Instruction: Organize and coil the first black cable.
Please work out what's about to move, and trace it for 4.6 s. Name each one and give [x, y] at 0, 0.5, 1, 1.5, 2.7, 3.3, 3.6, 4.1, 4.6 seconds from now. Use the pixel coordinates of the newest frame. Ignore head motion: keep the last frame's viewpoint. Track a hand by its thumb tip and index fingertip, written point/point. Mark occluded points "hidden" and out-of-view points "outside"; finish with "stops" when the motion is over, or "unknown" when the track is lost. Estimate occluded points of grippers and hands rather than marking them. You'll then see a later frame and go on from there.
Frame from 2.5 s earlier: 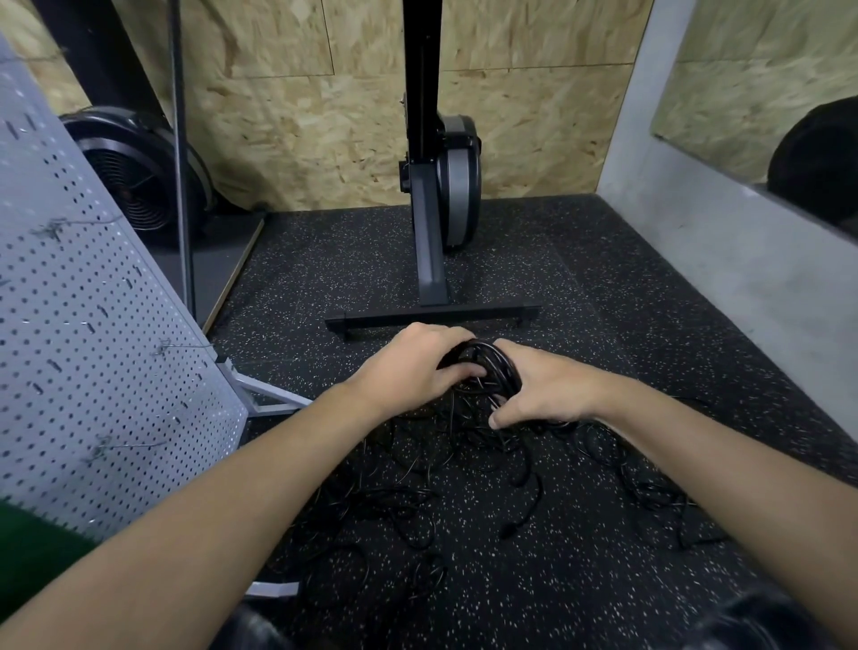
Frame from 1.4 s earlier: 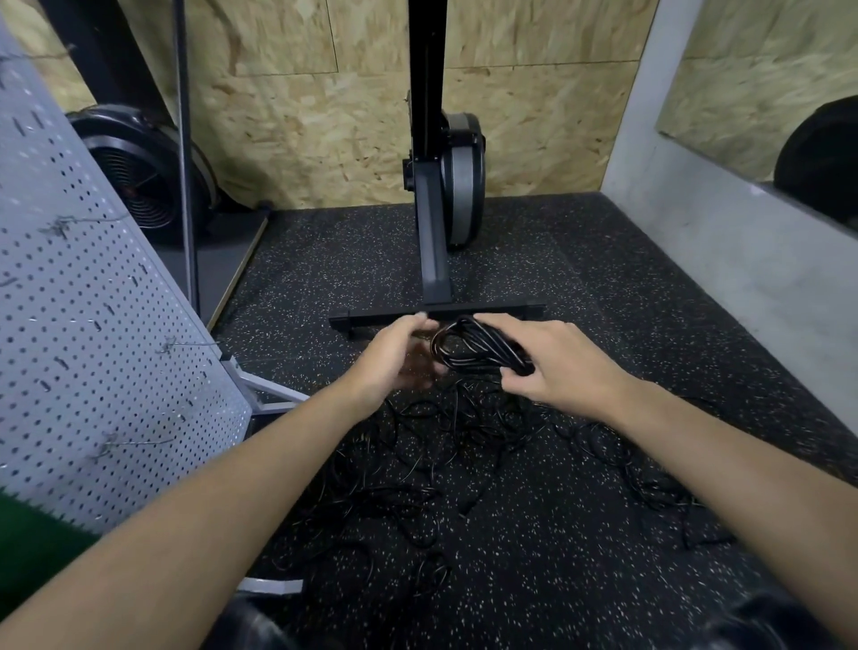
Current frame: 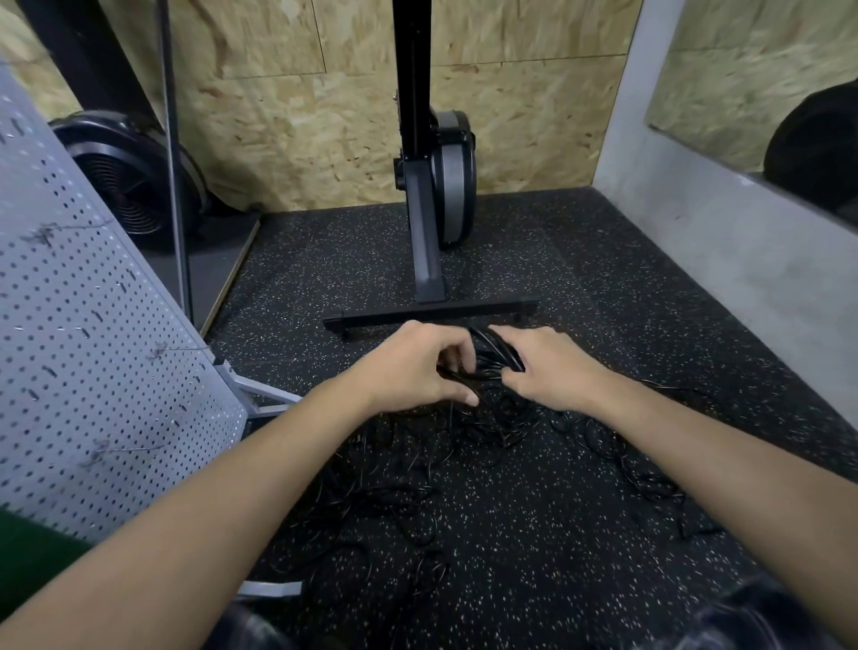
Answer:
thick black power cable: [485, 354] [473, 388] [455, 387] [422, 457] [493, 318] [463, 370] [454, 391] [430, 381] [466, 308]
left hand: [479, 400]/[470, 374] [466, 355]/[470, 346] [421, 338]/[428, 333] [399, 319]/[407, 316] [474, 391]/[465, 395] [468, 353]/[469, 352] [453, 350]/[452, 350] [448, 354]/[444, 358] [448, 351]/[465, 366]
right hand: [500, 371]/[478, 336] [486, 404]/[475, 395] [469, 402]/[448, 386] [450, 444]/[435, 451] [512, 318]/[523, 308] [473, 375]/[489, 368] [445, 426]/[472, 387] [432, 419]/[458, 394] [460, 337]/[487, 327]

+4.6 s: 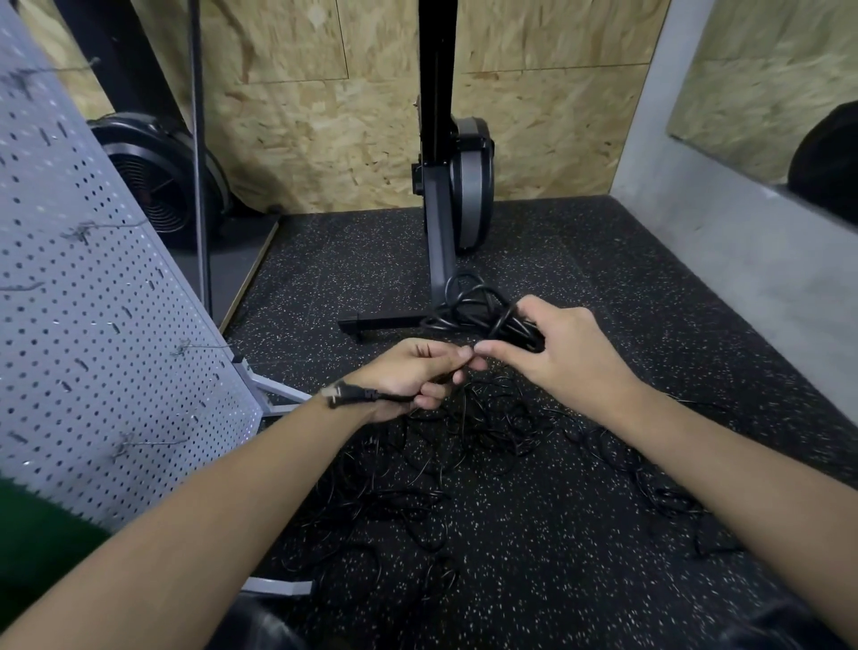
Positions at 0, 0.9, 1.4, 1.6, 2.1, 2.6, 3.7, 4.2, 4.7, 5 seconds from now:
thick black power cable: [488, 315] [509, 344] [468, 398] [453, 359] [491, 314] [504, 316] [493, 313] [484, 317] [474, 323] [474, 325]
left hand: [468, 357]/[484, 373] [503, 375]/[492, 373] [461, 339]/[455, 342] [468, 343]/[457, 358] [475, 357]/[491, 361] [485, 349]/[492, 332] [477, 308]/[470, 327] [473, 326]/[468, 334] [465, 316]/[448, 327] [457, 318]/[458, 291]
right hand: [483, 344]/[509, 334] [519, 364]/[540, 339] [479, 409]/[472, 402] [469, 377]/[456, 366] [507, 326]/[520, 304] [518, 335]/[512, 291] [505, 329]/[511, 283] [504, 334]/[507, 288] [513, 353]/[494, 298] [506, 353]/[491, 305]

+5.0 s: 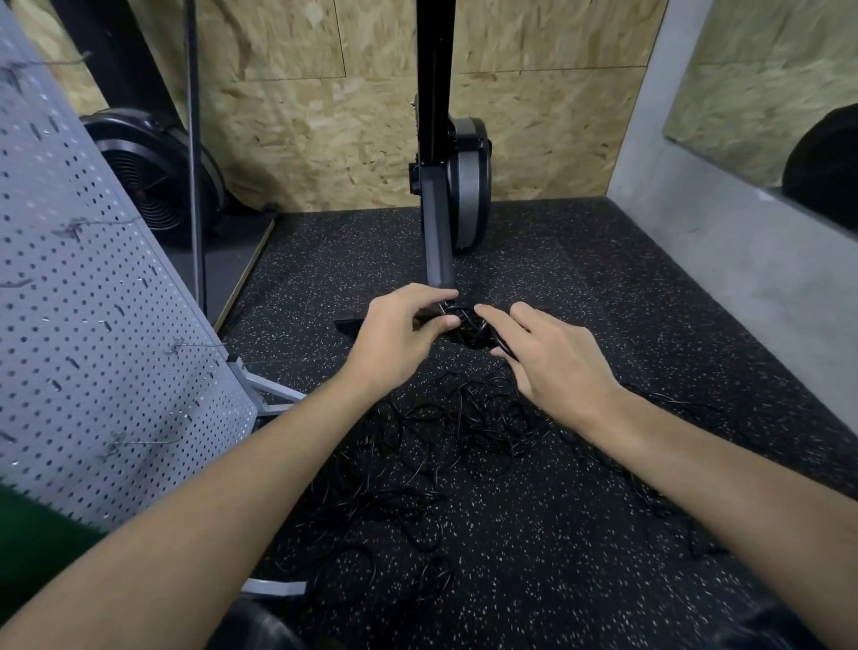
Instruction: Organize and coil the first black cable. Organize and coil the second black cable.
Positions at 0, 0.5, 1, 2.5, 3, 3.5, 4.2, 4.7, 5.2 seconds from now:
thick black power cable: [471, 326] [474, 336] [474, 351] [465, 392] [353, 403] [257, 484] [246, 509] stops
left hand: [453, 319]/[454, 291] [450, 311]/[442, 310] [436, 316]/[427, 329] [462, 369]/[454, 373] [349, 385]/[340, 377] [255, 455]/[248, 460] [278, 485]/[270, 473] [348, 527]/[358, 509] [382, 518]/[379, 504]
right hand: [503, 353]/[488, 306] [493, 358]/[480, 310] [496, 361]/[485, 330] [480, 360]/[481, 334] [457, 438]/[456, 415] [380, 464]/[382, 449] [394, 473]/[393, 463] [408, 476]/[407, 468] [457, 478]/[456, 467]

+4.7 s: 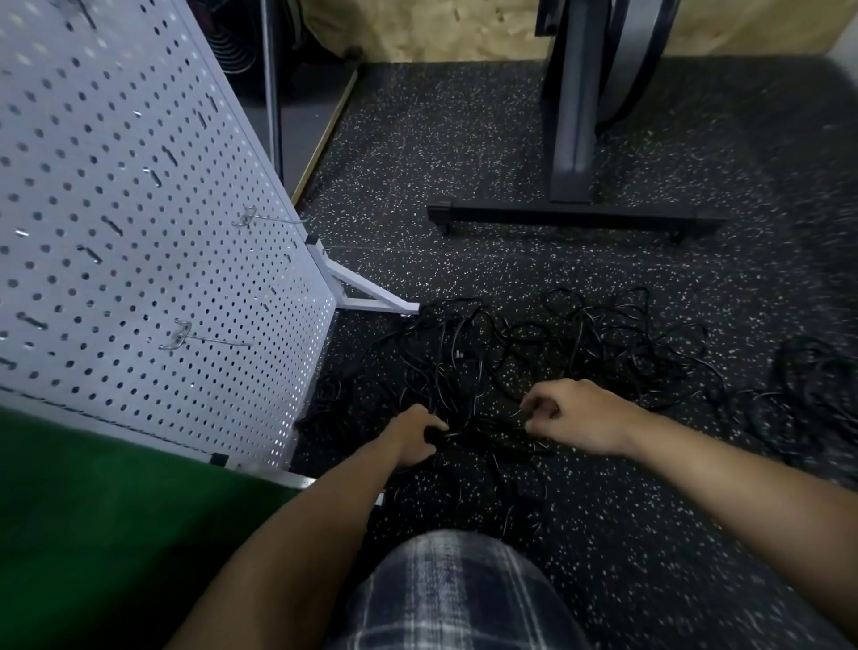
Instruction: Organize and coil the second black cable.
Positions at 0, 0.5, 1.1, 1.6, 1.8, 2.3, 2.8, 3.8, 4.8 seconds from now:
black power cable: [509, 523] [509, 523] [520, 535] [615, 452] [679, 364] [708, 244] [682, 320] [794, 383] [759, 415]
left hand: [431, 448]/[443, 429] [472, 449]/[469, 432] [499, 556]/[504, 544] [593, 474]/[608, 476] [666, 383]/[683, 388] [729, 176]/[783, 167] [631, 241]/[641, 261] [832, 437]/[803, 408] [780, 436]/[779, 421]
right hand: [522, 423]/[519, 410] [589, 439]/[584, 422] [614, 510]/[604, 487] [685, 488]/[649, 437] [744, 439]/[727, 401] [815, 465]/[731, 380] outside/[821, 363] [843, 432]/[848, 382] [826, 443]/[802, 410]

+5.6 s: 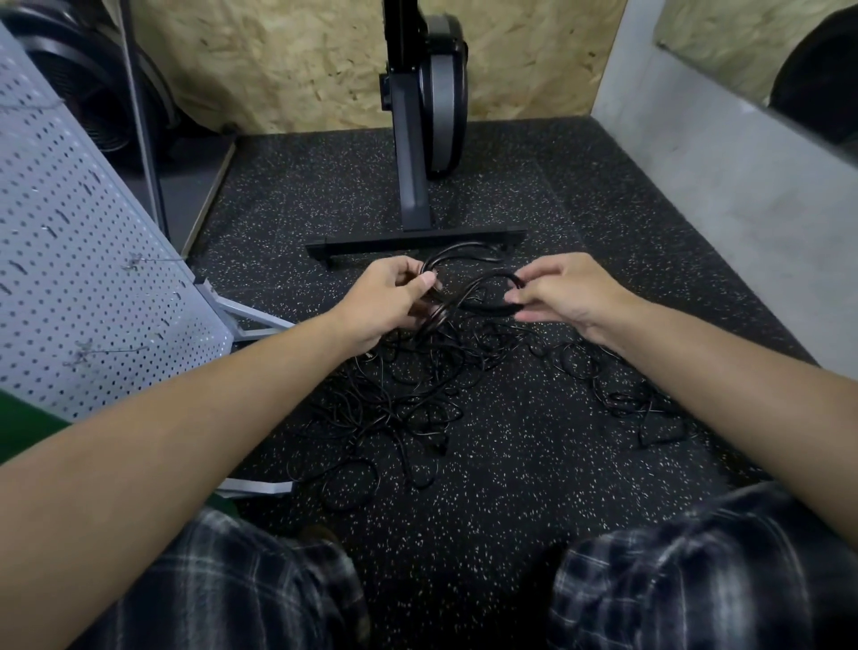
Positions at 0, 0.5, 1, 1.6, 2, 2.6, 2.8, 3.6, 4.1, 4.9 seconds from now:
black power cable: [469, 284] [494, 294] [466, 331] [470, 293] [464, 307] [488, 256] [486, 262] [468, 306] [482, 297] [503, 271]
left hand: [429, 277]/[436, 287] [459, 313]/[450, 328] [447, 314]/[434, 331] [405, 321]/[393, 337] [467, 300]/[442, 303] [404, 336]/[393, 358] [407, 297]/[392, 321] [470, 286]/[448, 303] [441, 292]/[448, 309] [493, 273]/[455, 292]
right hand: [513, 305]/[512, 287] [525, 261]/[516, 257] [485, 343]/[478, 295] [498, 293]/[500, 309] [474, 322]/[472, 315] [533, 250]/[527, 262] [520, 296]/[521, 291] [465, 315]/[481, 321] [508, 286]/[503, 300] [500, 232]/[489, 253]

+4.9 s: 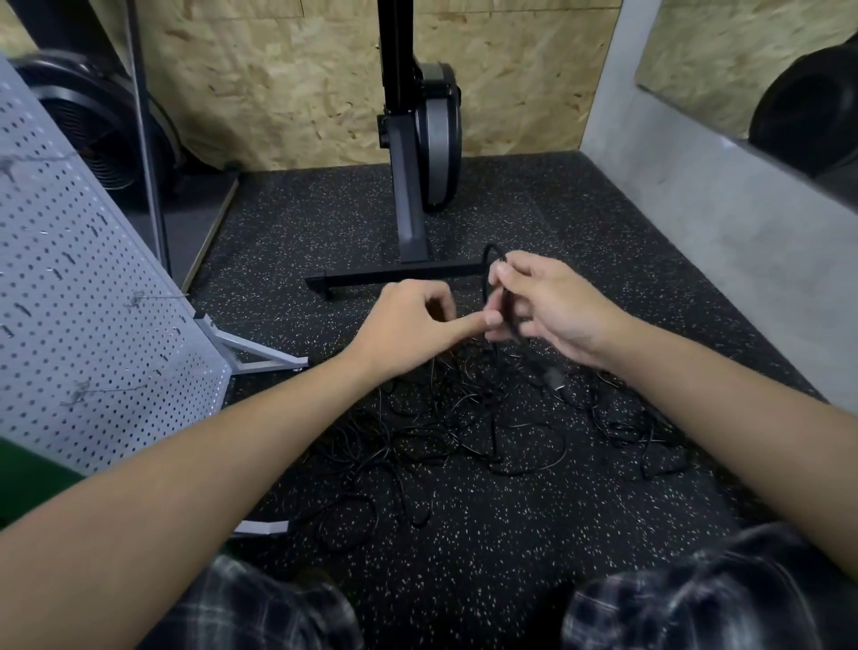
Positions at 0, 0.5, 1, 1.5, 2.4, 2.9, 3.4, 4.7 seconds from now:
black power cable: [499, 308] [487, 277] [497, 299] [533, 295] [488, 319] [492, 336] [497, 356] [502, 320]
left hand: [489, 311]/[452, 329] [457, 286]/[466, 315] [490, 307]/[471, 304] [491, 354]/[469, 357] [486, 325]/[464, 317] [487, 331]/[471, 320] [486, 343]/[475, 338] [489, 321]/[490, 355]
right hand: [495, 272]/[485, 292] [525, 260]/[500, 274] [472, 277]/[462, 310] [528, 234]/[511, 266] [461, 369]/[474, 319] [476, 356]/[477, 374] [476, 365]/[483, 383] [479, 297]/[468, 319]

